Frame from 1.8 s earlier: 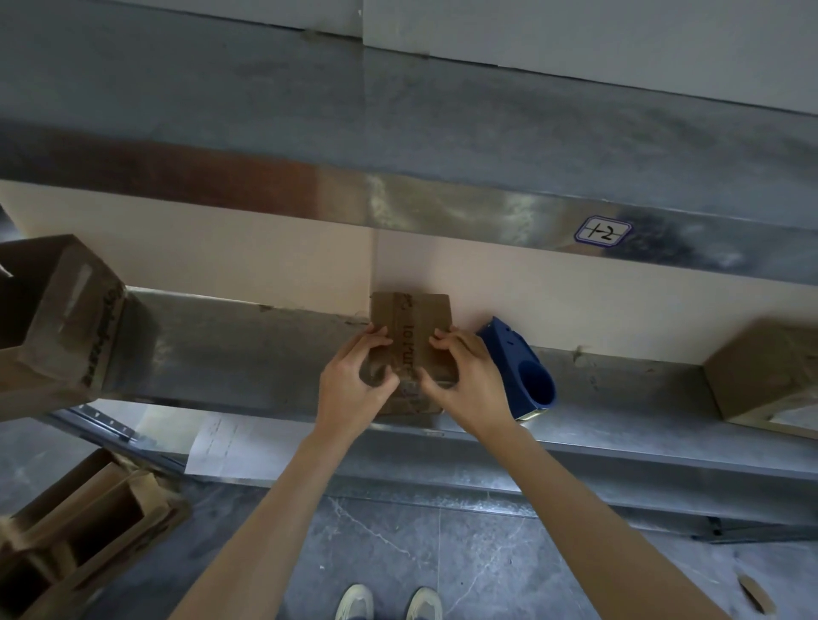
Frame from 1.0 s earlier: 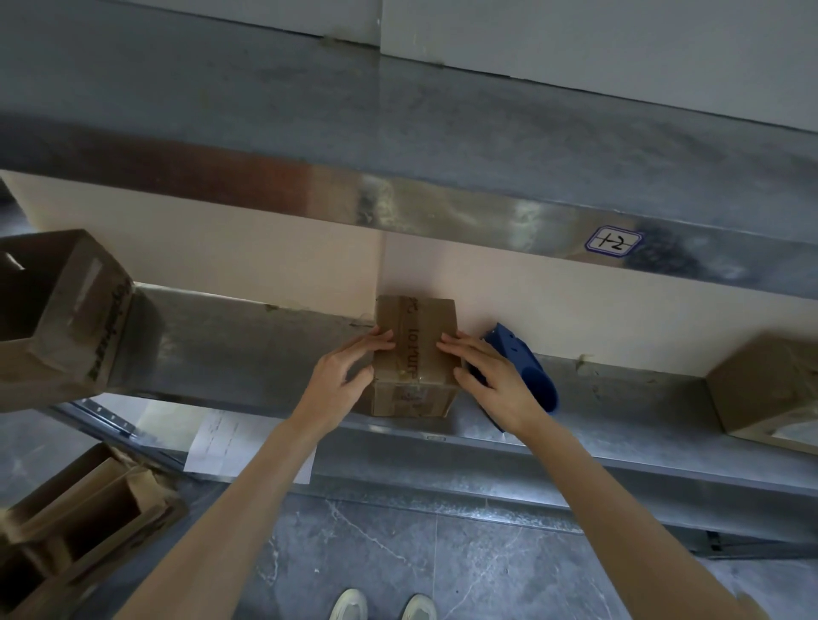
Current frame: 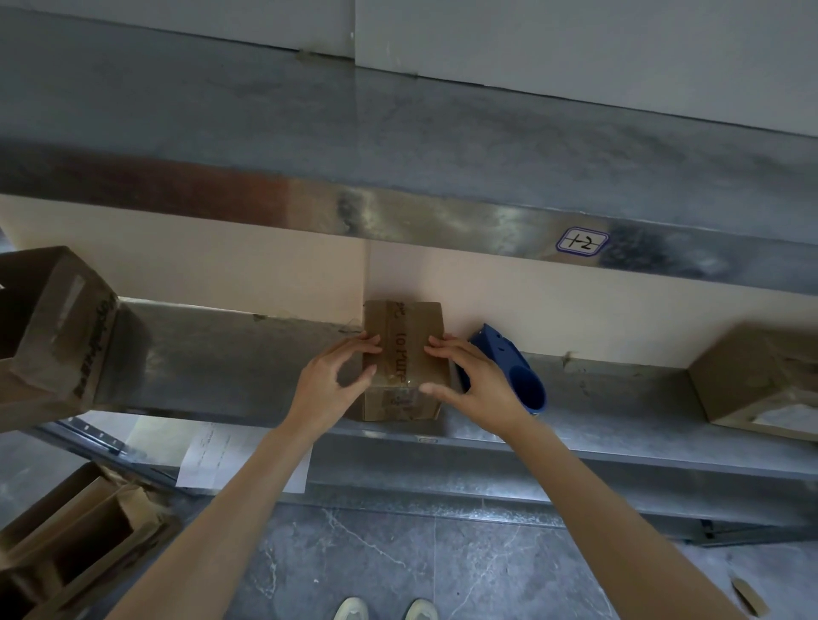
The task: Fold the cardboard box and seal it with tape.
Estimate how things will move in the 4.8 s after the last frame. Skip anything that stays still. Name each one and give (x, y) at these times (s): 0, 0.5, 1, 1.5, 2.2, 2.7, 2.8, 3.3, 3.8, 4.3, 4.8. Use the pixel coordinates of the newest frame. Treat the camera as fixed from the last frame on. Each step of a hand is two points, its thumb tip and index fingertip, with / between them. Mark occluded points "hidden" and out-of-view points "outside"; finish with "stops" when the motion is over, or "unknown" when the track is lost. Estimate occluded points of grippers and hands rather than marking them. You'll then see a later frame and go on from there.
small taped cardboard box: (404, 357) (404, 357) (403, 357) (402, 357) (390, 367) (359, 367) (357, 367) (369, 371) (369, 363) (371, 357) (379, 368)
left hand: (375, 368)/(381, 351) (399, 389)/(382, 349) (400, 388)/(385, 350) (384, 393)/(384, 345) (361, 390)/(357, 350) (365, 401)/(331, 342) (373, 412)/(330, 338) (361, 391)/(338, 322) (380, 354)/(352, 314) (381, 359)/(358, 319) (357, 363)/(341, 339)
right hand: (424, 383)/(426, 347) (414, 386)/(427, 349) (407, 386)/(428, 349) (428, 388)/(427, 346) (422, 418)/(413, 362) (381, 406)/(379, 368) (386, 401)/(382, 358) (408, 401)/(413, 351) (383, 352)/(384, 322) (383, 350)/(382, 328) (418, 365)/(417, 334)

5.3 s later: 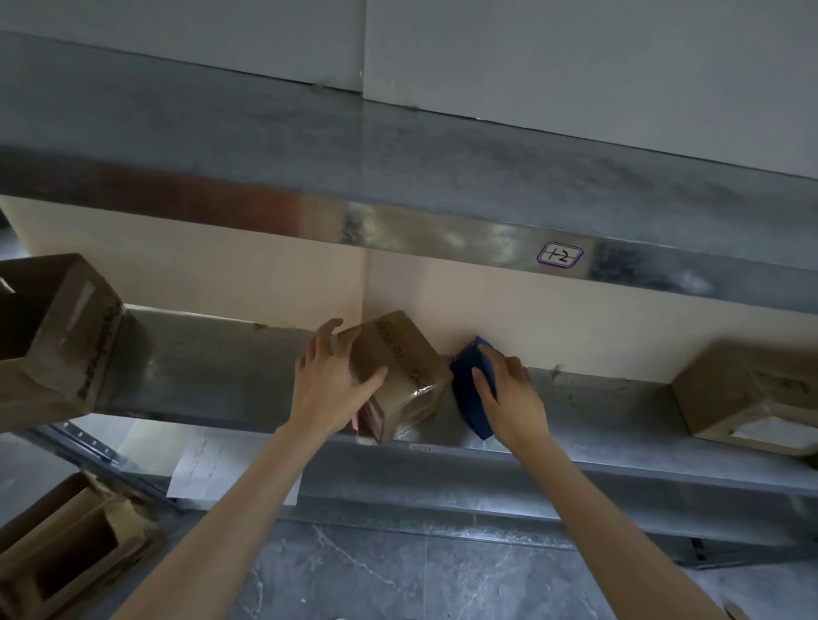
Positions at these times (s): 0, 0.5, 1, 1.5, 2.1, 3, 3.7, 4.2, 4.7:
small taped cardboard box: (396, 373) (402, 374) (406, 373) (409, 386) (402, 401) (402, 401) (402, 411) (404, 399) (403, 393)
blue tape dispenser: (477, 386) (489, 385) (494, 384) (509, 383) (434, 449) (508, 453) (525, 447) (521, 445) (517, 439)
left hand: (384, 371)/(360, 332) (393, 384)/(370, 347) (394, 382)/(371, 346) (387, 379)/(384, 348) (364, 410)/(396, 391) (326, 409)/(338, 391) (366, 416)/(377, 397) (367, 410)/(381, 382) (371, 402)/(378, 383)
right hand: (480, 371)/(484, 346) (475, 401)/(484, 357) (480, 398)/(479, 352) (492, 385)/(497, 334) (428, 466)/(400, 416) (490, 450)/(465, 397) (510, 447)/(492, 395) (506, 445)/(487, 393) (504, 440)/(488, 389)

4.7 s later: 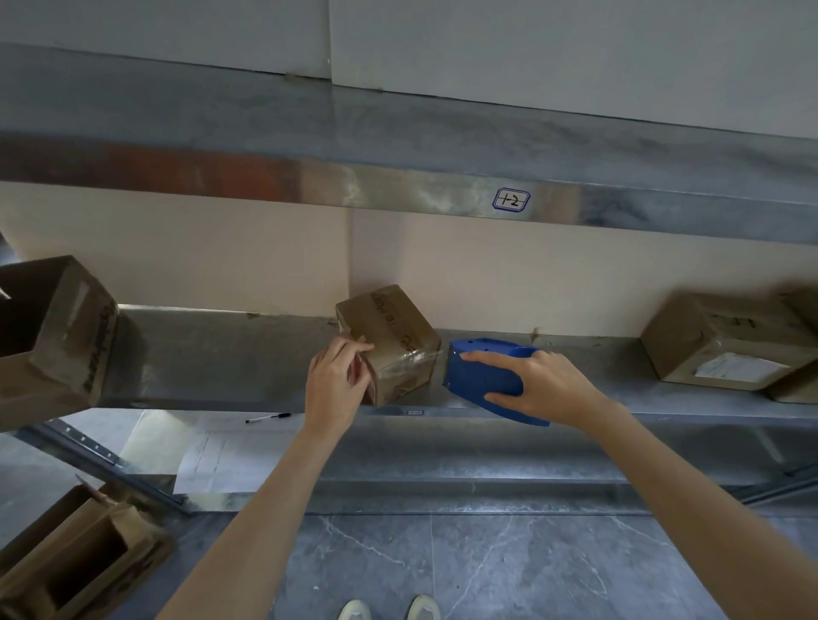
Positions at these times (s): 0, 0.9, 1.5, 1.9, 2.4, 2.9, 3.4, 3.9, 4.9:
small taped cardboard box: (390, 343) (390, 332) (390, 332) (372, 340) (379, 337) (383, 336) (380, 333) (379, 333) (382, 324)
blue tape dispenser: (495, 378) (488, 374) (495, 369) (463, 374) (481, 363) (490, 362) (466, 359) (456, 355) (452, 348)
left hand: (363, 369)/(368, 350) (362, 364)/(365, 354) (397, 385)/(374, 351) (359, 382)/(345, 344) (359, 379)/(350, 342) (359, 379)/(351, 341) (361, 378)/(350, 343) (365, 378)/(352, 341) (367, 374)/(351, 335)
right hand: (486, 387)/(468, 343) (482, 386)/(467, 344) (487, 382)/(471, 339) (456, 389)/(431, 349) (479, 379)/(451, 340) (484, 371)/(460, 333) (451, 373)/(435, 331) (447, 361)/(447, 317) (444, 346)/(446, 305)

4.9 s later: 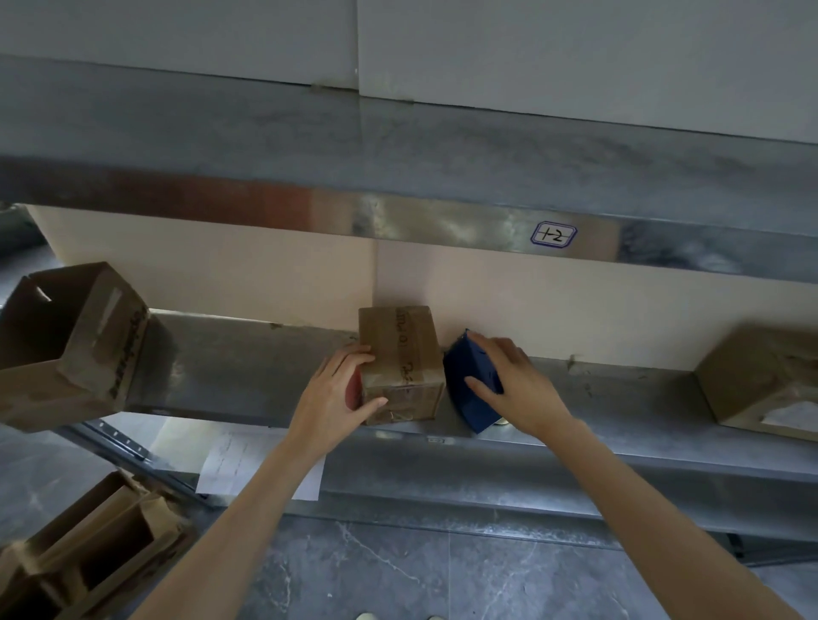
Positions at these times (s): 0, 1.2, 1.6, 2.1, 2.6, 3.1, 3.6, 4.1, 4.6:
small taped cardboard box: (400, 360) (399, 359) (399, 360) (400, 358) (399, 358) (390, 361) (368, 366) (383, 367) (384, 365)
blue tape dispenser: (478, 380) (495, 377) stops
left hand: (385, 401)/(371, 358) (365, 375)/(373, 356) (361, 374)/(373, 356) (361, 376)/(373, 357) (365, 377)/(371, 357) (363, 390)/(355, 352) (364, 389)/(331, 347) (372, 378)/(346, 328) (374, 352)/(360, 325)
right hand: (470, 376)/(473, 330) (433, 361)/(424, 352) (437, 364)/(422, 350) (449, 370)/(422, 350) (435, 364)/(421, 350) (413, 393)/(407, 361) (386, 395)/(383, 352) (402, 392)/(409, 348) (386, 353)/(389, 326)

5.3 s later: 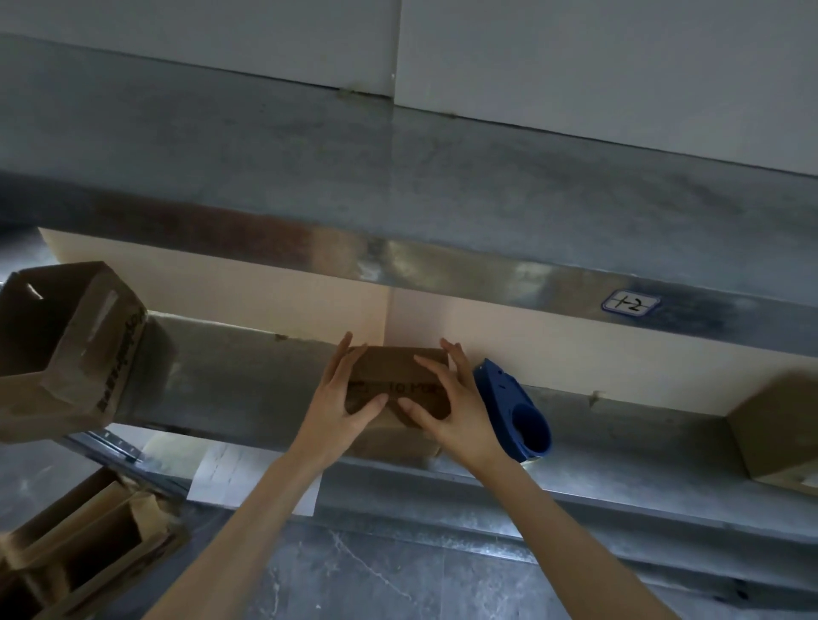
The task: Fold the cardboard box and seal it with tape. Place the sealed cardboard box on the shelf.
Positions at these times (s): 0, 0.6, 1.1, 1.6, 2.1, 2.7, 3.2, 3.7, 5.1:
small taped cardboard box: (397, 399) (401, 400) (399, 400) (416, 362) (620, 381) (731, 426) (720, 427) stops
left hand: (385, 395)/(368, 345) (384, 397)/(371, 355) (381, 440)/(356, 375) (384, 399)/(367, 333) (575, 405)/(572, 335) (733, 440)/(707, 376) (733, 454)/(711, 390) (701, 449)/(679, 390) (63, 385)/(10, 353)
right hand: (401, 398)/(414, 355) (401, 398)/(416, 356) (403, 433)/(435, 366) (418, 405)/(456, 348) (646, 434)/(696, 389) (785, 471)/outside (774, 472)/(801, 435) (802, 454)/(815, 418) (182, 337)/(192, 304)

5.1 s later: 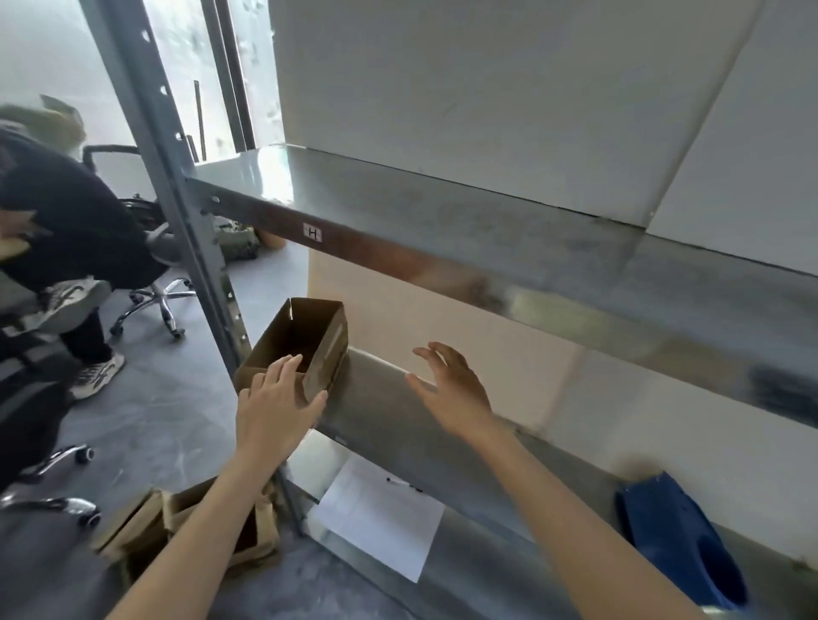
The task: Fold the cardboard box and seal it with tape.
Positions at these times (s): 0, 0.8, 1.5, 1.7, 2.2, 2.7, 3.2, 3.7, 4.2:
long cardboard box with black lettering: (298, 350) (307, 358) (417, 413) (451, 428) (503, 460) (505, 461) (505, 461) (502, 462) (525, 474)
left hand: (326, 387)/(299, 355) (316, 401)/(306, 383) (379, 436)/(384, 412) (417, 452)/(426, 429) (473, 477)/(481, 450) (473, 478)/(466, 462) (466, 461)/(467, 435) (464, 454)/(461, 387) (493, 465)/(492, 437)
right hand: (410, 373)/(416, 349) (366, 375)/(376, 344) (462, 458)/(474, 427) (497, 480)/(511, 458) (555, 513)/(568, 509) (555, 524)/(556, 493) (551, 497)/(561, 457) (544, 491)/(584, 428) (582, 486)/(585, 470)

